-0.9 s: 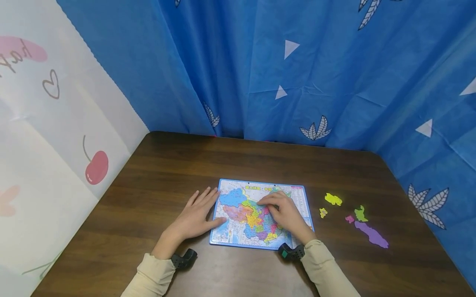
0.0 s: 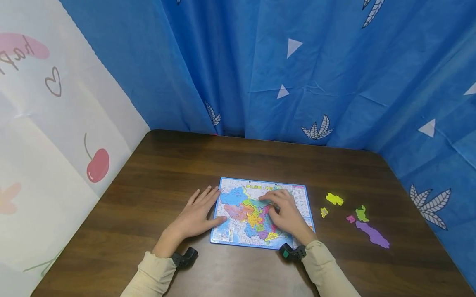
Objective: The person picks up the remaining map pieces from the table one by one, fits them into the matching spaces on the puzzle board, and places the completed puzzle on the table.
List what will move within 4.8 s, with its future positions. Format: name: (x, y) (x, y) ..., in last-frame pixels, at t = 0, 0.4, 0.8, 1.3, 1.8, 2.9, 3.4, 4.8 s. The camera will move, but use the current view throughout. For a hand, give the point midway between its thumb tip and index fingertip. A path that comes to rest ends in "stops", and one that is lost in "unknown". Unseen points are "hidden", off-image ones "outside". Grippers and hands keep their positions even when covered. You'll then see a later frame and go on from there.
right hand: (264, 206) (264, 208) (265, 209) (265, 209) (261, 209) (264, 205) (275, 199) (303, 191)

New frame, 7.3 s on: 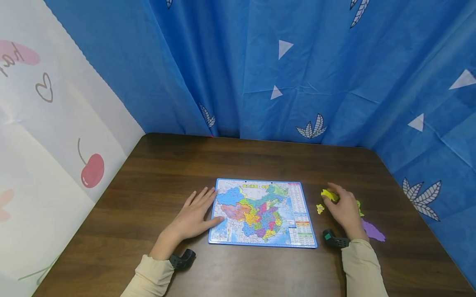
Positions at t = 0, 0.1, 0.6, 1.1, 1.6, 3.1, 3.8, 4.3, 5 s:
large yellow map piece: (329, 196) (330, 196) (326, 192) (324, 193) (321, 193) (302, 192) (289, 195) (283, 195) (270, 198)
right hand: (329, 192) (329, 192) (323, 191) (319, 194) (316, 192) (297, 191) (284, 195) (278, 197) (263, 199)

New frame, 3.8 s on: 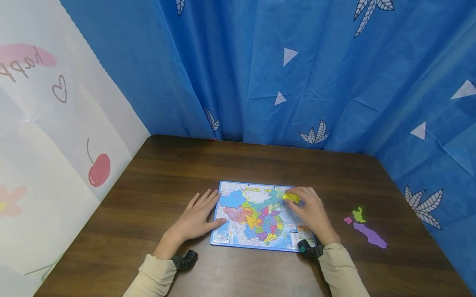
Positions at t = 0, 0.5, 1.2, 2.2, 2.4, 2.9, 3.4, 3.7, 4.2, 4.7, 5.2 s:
large yellow map piece: (292, 198) (285, 198) (273, 200) (253, 205) (251, 207) (246, 210) stops
right hand: (286, 198) (280, 200) (266, 202) (246, 208) (243, 209) (238, 211) stops

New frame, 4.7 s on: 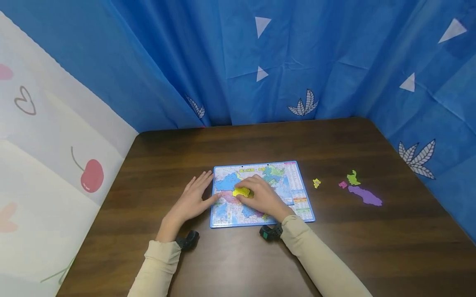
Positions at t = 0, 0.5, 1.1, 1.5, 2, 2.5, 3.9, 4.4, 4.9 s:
left hand: (216, 186) (217, 175) (217, 175) unknown
right hand: (235, 194) (234, 196) (237, 196) (239, 198) (244, 194) (256, 185) (299, 171) (317, 165) (336, 164)

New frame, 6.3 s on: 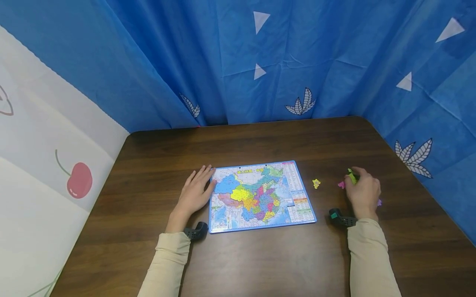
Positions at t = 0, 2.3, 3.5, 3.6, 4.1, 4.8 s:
green map piece: (353, 177) (322, 171) (296, 164) (293, 164) (280, 167) (274, 170)
right hand: (353, 172) (324, 171) (298, 166) (295, 166) (282, 168) (274, 172)

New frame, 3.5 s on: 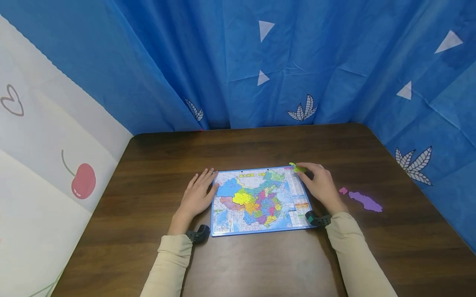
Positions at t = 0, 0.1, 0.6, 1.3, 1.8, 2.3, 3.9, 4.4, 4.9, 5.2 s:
green map piece: (297, 168) (295, 168) (282, 172) (276, 174) stops
right hand: (299, 170) (296, 170) (283, 173) (275, 176) (274, 178) (274, 180) (297, 182) (307, 186) (316, 189) (318, 189)

